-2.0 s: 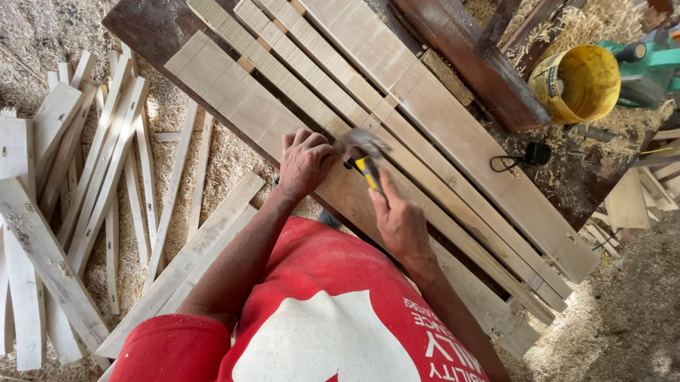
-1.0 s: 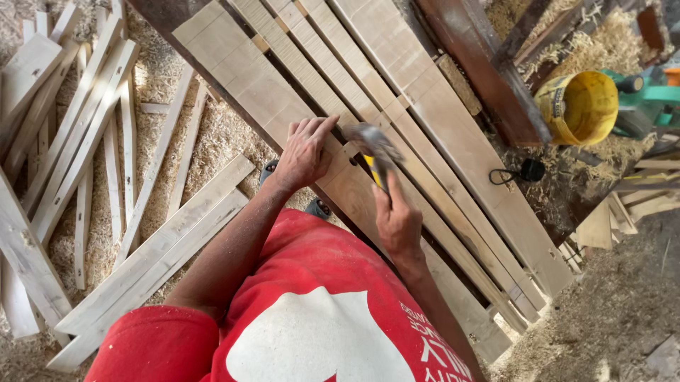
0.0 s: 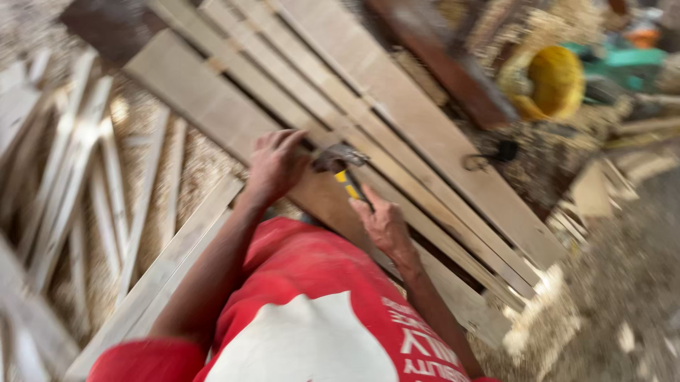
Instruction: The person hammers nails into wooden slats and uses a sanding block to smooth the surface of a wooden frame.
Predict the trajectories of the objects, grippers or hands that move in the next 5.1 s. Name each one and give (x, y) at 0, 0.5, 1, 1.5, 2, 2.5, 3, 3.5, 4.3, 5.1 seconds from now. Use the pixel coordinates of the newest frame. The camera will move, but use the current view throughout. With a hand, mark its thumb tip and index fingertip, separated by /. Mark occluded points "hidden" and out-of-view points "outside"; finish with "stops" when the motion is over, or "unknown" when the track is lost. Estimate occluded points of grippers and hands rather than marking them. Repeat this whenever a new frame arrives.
claw hammer with yellow and black handle: (352, 187) (382, 208) (382, 208) (382, 208) (382, 208) (382, 208) (378, 203) (374, 212) (355, 201) (343, 195)
left hand: (305, 159)/(302, 131) (318, 156)/(311, 136) (316, 148)/(313, 135) (311, 151)/(307, 135) (359, 207)/(360, 196) (339, 204)/(339, 207) (312, 156)/(306, 153) (317, 163)/(312, 159) (290, 165)/(296, 136) (287, 166)/(298, 134)
right hand: (354, 203)/(364, 186) (516, 129)/(514, 124) (524, 67)/(527, 67) (579, 56)/(565, 71) (364, 193)/(374, 205) (351, 204)/(342, 208) (376, 217)/(391, 210) (367, 222)/(374, 215) (353, 209)/(360, 190) (344, 206)/(352, 182)

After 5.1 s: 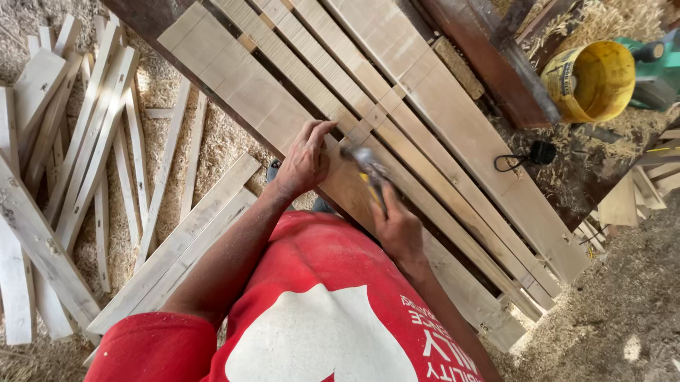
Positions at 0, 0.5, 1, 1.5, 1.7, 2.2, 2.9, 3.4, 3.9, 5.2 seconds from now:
claw hammer with yellow and black handle: (376, 191) (383, 189) (393, 233) (428, 255) (428, 255) (428, 255) (428, 255) (428, 255) (428, 255) (349, 144)
left hand: (318, 154)/(333, 122) (317, 152)/(334, 122) (276, 118)/(278, 94) (204, 37)/(188, 25) (187, 45)/(166, 44) (277, 0)/outside (232, 81)/(209, 74) (410, 179)/(414, 163) (322, 143)/(326, 137) (257, 89)/(252, 82)
right hand: (373, 201)/(384, 177) (380, 198)/(390, 179) (389, 237)/(388, 237) (450, 215)/(457, 209) (598, 163)/(596, 157) (609, 122)/(609, 117) (608, 60)/(620, 39) (419, 169)/(436, 144) (435, 217)/(447, 205) (350, 172)/(352, 179)

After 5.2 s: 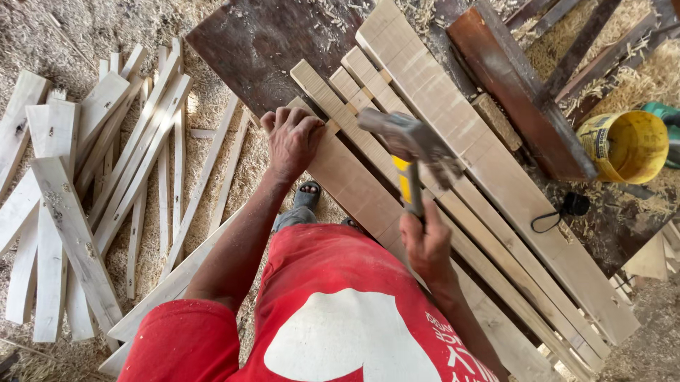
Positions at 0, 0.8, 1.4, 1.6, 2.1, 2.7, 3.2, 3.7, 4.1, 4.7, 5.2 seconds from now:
claw hammer with yellow and black handle: (409, 188) (367, 155) (379, 150) (395, 172) (368, 166) (378, 210) (416, 228) (416, 228) (416, 228) (416, 228) (410, 226)
left hand: (324, 131)/(320, 125) (326, 128)/(323, 124) (305, 93)/(298, 101) (305, 95)/(298, 102) (305, 90)/(299, 96) (295, 96)/(291, 99) (283, 104)/(278, 103) (315, 199)/(302, 173) (295, 212)/(281, 195) (408, 234)/(410, 212) (324, 149)/(326, 143)
right hand: (409, 214)/(409, 220) (376, 181)/(391, 177) (382, 182)/(392, 183) (385, 188)/(394, 187) (369, 186)/(386, 183) (387, 223)/(396, 241) (580, 211)/(575, 211) (611, 137)/(612, 142) (675, 131)/(657, 142) (411, 223)/(416, 230) (413, 242)/(430, 224)

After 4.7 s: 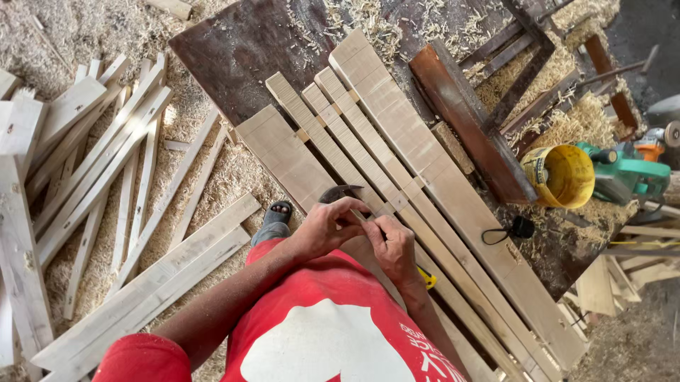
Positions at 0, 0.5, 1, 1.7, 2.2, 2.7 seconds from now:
claw hammer with yellow and black handle: (377, 230) (370, 230) (363, 229) (332, 179) (330, 163) (338, 170)
left hand: (364, 230)/(367, 210) (291, 149)/(293, 144) (297, 136)/(294, 135) (297, 147)/(296, 144) (276, 144)/(278, 106) (274, 145)/(285, 112)
right hand: (368, 221)/(373, 229) (372, 245)/(389, 229) (360, 259)/(372, 258) (332, 196)/(347, 178) (335, 184)/(347, 167) (334, 179)/(347, 174)

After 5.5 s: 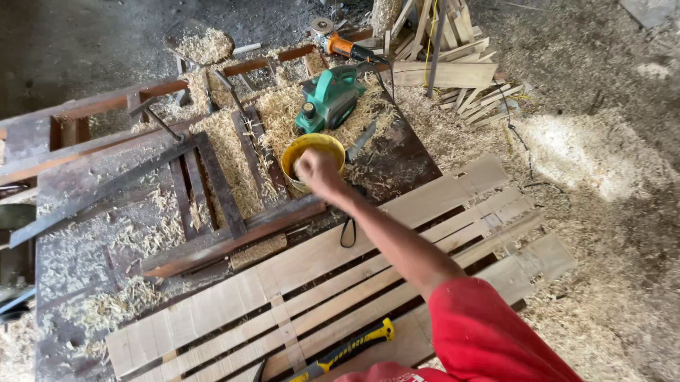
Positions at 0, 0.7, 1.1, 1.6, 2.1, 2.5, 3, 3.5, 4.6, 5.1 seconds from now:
claw hammer with yellow and black handle: (322, 365) (322, 365) (322, 365) (322, 365) (322, 365) (314, 367) (257, 379) (180, 367) (172, 360) (180, 346)
left hand: (180, 359)/(194, 345) outside outside outside outside (151, 370)/(151, 373) (152, 354)/(150, 356) (155, 356)/(156, 356) (131, 334)/(116, 343) (128, 335)/(130, 346)
right hand: (301, 168)/(307, 177) outside outside (253, 369)/(254, 377) outside (344, 368)/(343, 336) outside (209, 366)/(225, 352) (204, 370)/(219, 358) (203, 361)/(215, 351)

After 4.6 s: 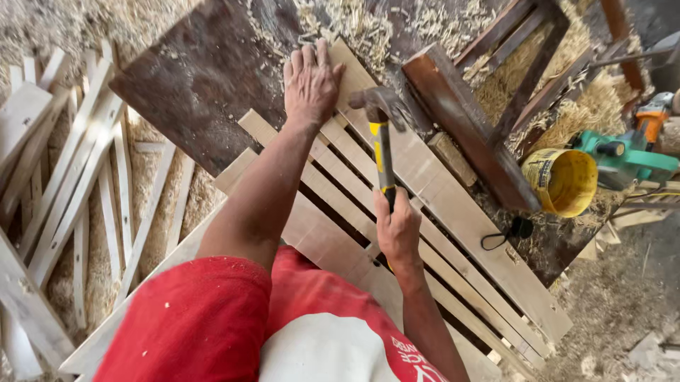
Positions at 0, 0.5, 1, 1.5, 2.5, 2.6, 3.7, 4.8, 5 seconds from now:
claw hammer with yellow and black handle: (382, 159) (404, 168) (376, 160) (387, 155) (403, 215) (403, 216) (402, 231) (376, 182) (381, 176)
left hand: (341, 63)/(319, 44) (340, 60)/(320, 61) (342, 57)/(323, 58) (344, 59)/(324, 59) (366, 228)/(376, 209) (367, 232)/(375, 211) (357, 116)/(353, 112) (352, 122)/(349, 118) (351, 120)/(350, 117)
right hand: (377, 192)/(386, 197) (388, 190)/(398, 196) (377, 184)/(387, 185) (382, 189)/(394, 189) (369, 241)/(376, 241) (371, 243)/(377, 242) (373, 256)/(378, 253) (366, 203)/(376, 208) (370, 202)/(377, 209)

